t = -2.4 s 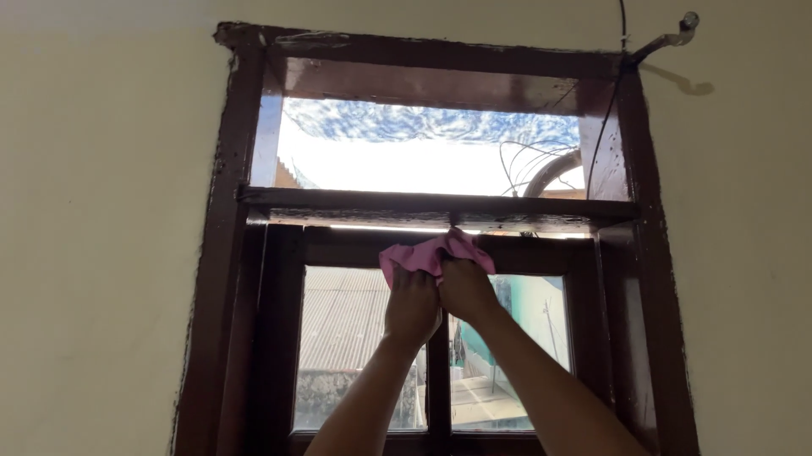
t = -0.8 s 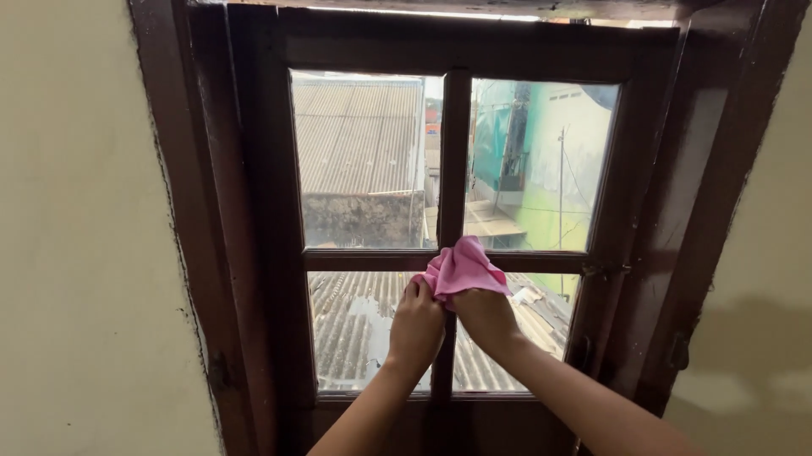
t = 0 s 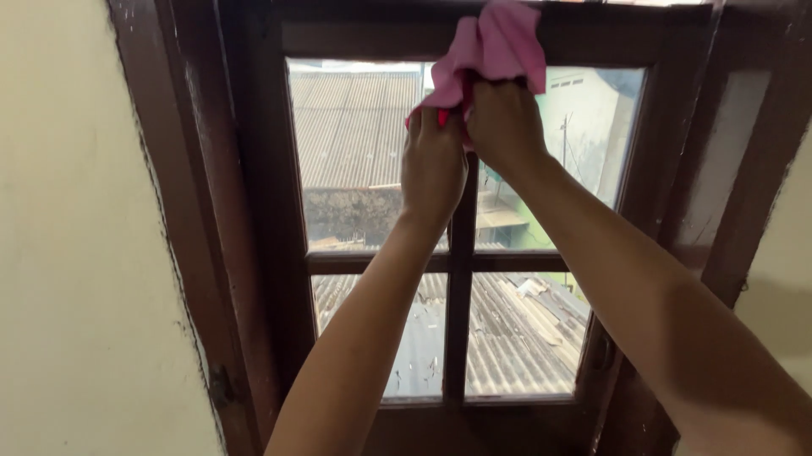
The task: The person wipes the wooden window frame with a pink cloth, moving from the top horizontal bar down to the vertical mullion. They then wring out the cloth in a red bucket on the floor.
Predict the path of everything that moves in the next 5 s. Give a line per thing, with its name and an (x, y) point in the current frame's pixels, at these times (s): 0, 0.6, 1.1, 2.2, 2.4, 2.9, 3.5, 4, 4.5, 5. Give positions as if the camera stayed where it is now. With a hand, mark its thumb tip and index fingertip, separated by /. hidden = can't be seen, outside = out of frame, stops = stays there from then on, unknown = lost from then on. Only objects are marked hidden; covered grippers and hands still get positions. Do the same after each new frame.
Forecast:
pink cloth: (488, 53) (471, 129) (467, 227) (487, 34) (479, 53) (471, 157) (467, 267) (482, 211) (474, 66) (472, 181)
left hand: (458, 132)/(457, 115) (445, 211)/(452, 192) (446, 283)/(453, 269) (478, 90)/(477, 75) (466, 110)/(467, 99) (456, 213)/(459, 200) (458, 293)/(453, 289) (472, 253)/(471, 244) (465, 120)/(457, 119) (449, 239)/(451, 232)
right hand: (471, 114)/(476, 117) (473, 147)/(476, 149) (465, 239)/(469, 241) (488, 94)/(492, 98) (482, 94)/(483, 103) (473, 183)/(476, 194) (467, 287)/(470, 296) (484, 237)/(488, 238) (479, 114)/(483, 118) (477, 215)/(478, 220)

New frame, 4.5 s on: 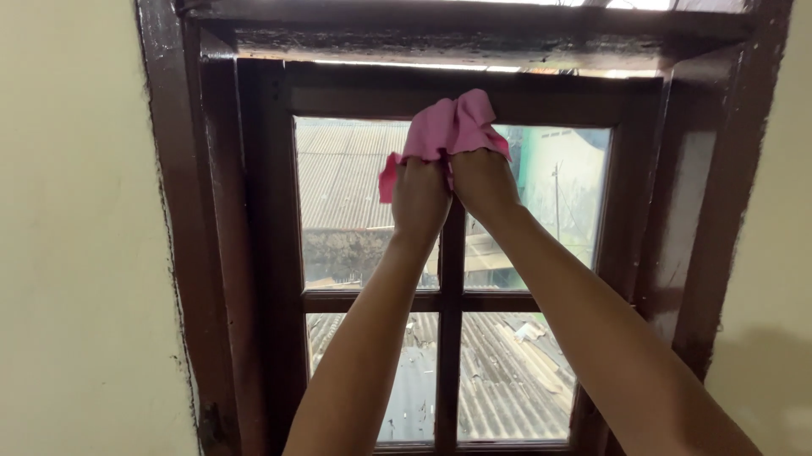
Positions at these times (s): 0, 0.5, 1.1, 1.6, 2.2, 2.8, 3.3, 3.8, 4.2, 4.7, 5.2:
pink cloth: (452, 132) (454, 228) (452, 324) (462, 174) (455, 126) (455, 258) (455, 295) (458, 90) (463, 136) (461, 262) (458, 328)
left hand: (445, 176)/(438, 175) (432, 281)/(434, 275) (451, 348)/(446, 348) (458, 216)/(446, 186) (446, 153)/(442, 125) (447, 277)/(439, 272) (452, 312)/(447, 298) (448, 127)/(448, 115) (458, 179)/(445, 181) (450, 294)/(435, 305) (440, 349)/(432, 367)
right hand: (458, 171)/(461, 174) (459, 259)/(460, 263) (459, 344)/(453, 341) (472, 208)/(471, 201) (462, 161)/(448, 147) (459, 284)/(449, 272) (460, 318)/(451, 303) (470, 138)/(461, 117) (472, 173)/(464, 154) (466, 292)/(457, 273) (464, 350)/(455, 330)

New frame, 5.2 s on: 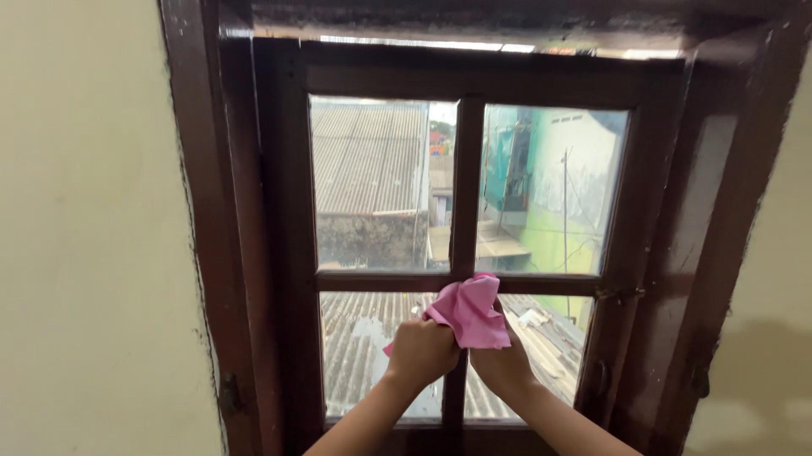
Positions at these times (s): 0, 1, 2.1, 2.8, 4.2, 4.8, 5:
pink cloth: (467, 312) (472, 112) (462, 314) (467, 80) (473, 311) (473, 76) (476, 87)
left hand: (448, 332)/(440, 350) (467, 168)/(449, 171) (450, 345)/(435, 350) (460, 122)/(451, 123) (463, 338)/(444, 364) (463, 123)/(459, 111) (459, 148)/(454, 142)
right hand: (473, 334)/(464, 314) (481, 150)/(473, 125) (475, 338)/(466, 315) (479, 129)/(470, 102) (486, 331)/(477, 307) (485, 128)/(476, 99) (479, 136)/(470, 108)

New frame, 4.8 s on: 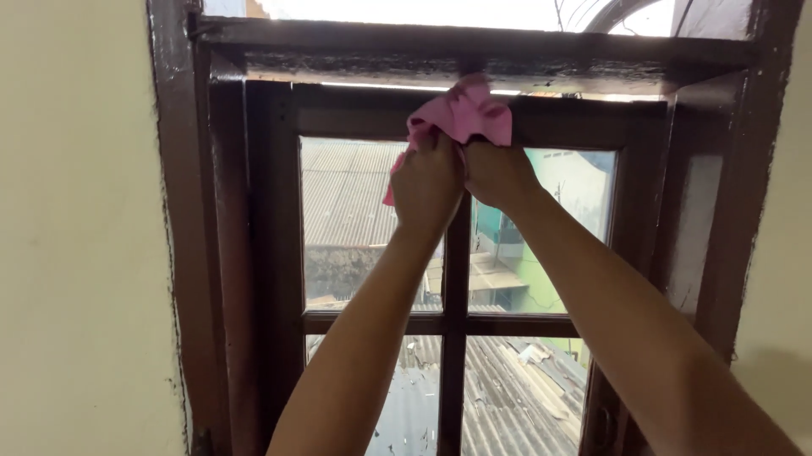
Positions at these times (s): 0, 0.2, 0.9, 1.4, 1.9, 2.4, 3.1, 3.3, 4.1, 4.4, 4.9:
pink cloth: (461, 118) (464, 127) (469, 276) (468, 352) (486, 175) (472, 147) (478, 300) (483, 340) (482, 149) (473, 131) (467, 270)
left hand: (452, 161)/(448, 150) (448, 184)/(444, 178) (447, 329)/(437, 330) (451, 400)/(441, 406) (461, 230)/(458, 212) (460, 210)/(458, 205) (466, 360)/(456, 357) (472, 385)/(460, 402) (463, 210)/(460, 189) (454, 199)/(451, 179) (455, 335)/(453, 313)
right hand: (473, 165)/(464, 138) (467, 173)/(459, 146) (478, 306)/(469, 278) (473, 383)/(462, 352) (492, 225)/(483, 197) (478, 188)/(470, 157) (490, 337)/(480, 305) (489, 376)/(479, 343) (484, 203)/(475, 170) (471, 181)/(462, 147) (487, 302)/(477, 267)

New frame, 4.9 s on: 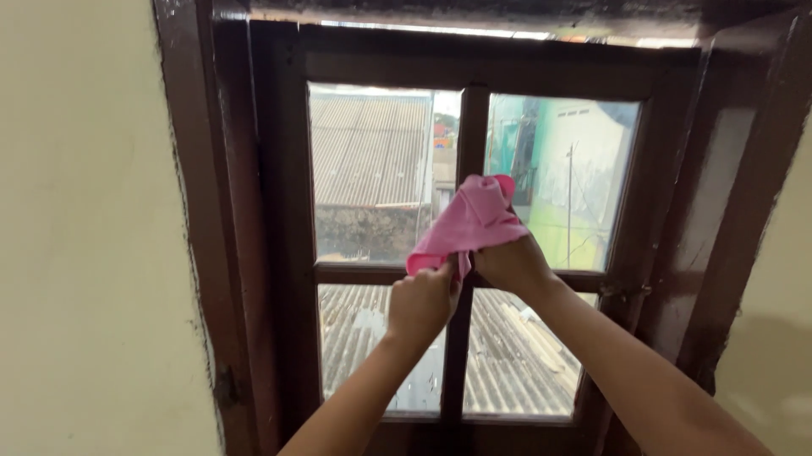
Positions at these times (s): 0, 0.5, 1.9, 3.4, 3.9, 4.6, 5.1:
pink cloth: (469, 223) (477, 303) (469, 211) (470, 101) (466, 230) (480, 247) (464, 74)
left hand: (455, 286)/(455, 265) (465, 349)/(456, 353) (458, 271)/(456, 267) (466, 176)/(469, 159) (457, 294)/(458, 270) (460, 303)/(459, 279) (457, 155)/(455, 128)
right hand: (488, 254)/(480, 220) (496, 323)/(487, 287) (484, 234)/(482, 214) (463, 135)/(474, 98) (458, 264)/(466, 229) (481, 268)/(485, 239) (466, 107)/(477, 91)

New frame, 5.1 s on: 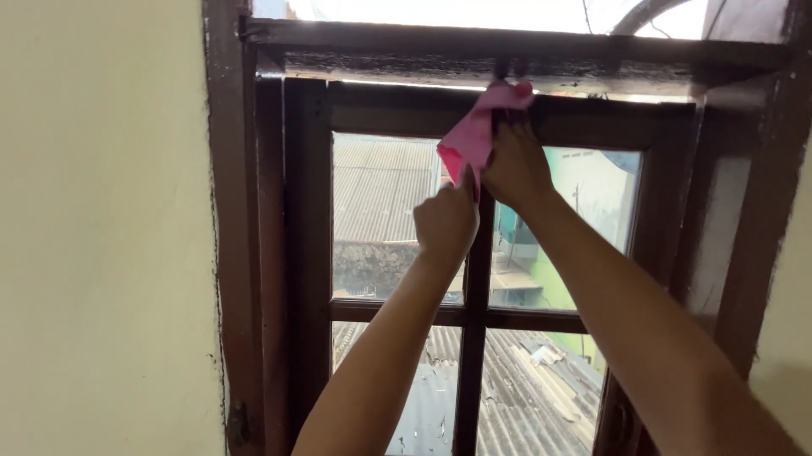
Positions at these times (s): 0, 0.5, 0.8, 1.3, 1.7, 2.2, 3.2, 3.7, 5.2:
pink cloth: (477, 129) (475, 223) (468, 299) (492, 307) (492, 142) (486, 151) (458, 340) (480, 145) (486, 294)
left hand: (471, 200)/(469, 176) (466, 295)/(466, 295) (452, 364)/(458, 375) (481, 357)/(469, 374) (476, 214)/(475, 196) (474, 223)/(473, 209) (444, 401)/(440, 396) (478, 219)/(475, 192) (470, 370)/(460, 357)
right hand: (479, 157)/(489, 144) (484, 245)/(488, 238) (479, 309)/(480, 298) (500, 321)/(504, 328) (486, 175)/(494, 183) (487, 177)/(496, 180) (466, 353)/(472, 340) (474, 173)/(490, 173) (494, 307)/(497, 309)

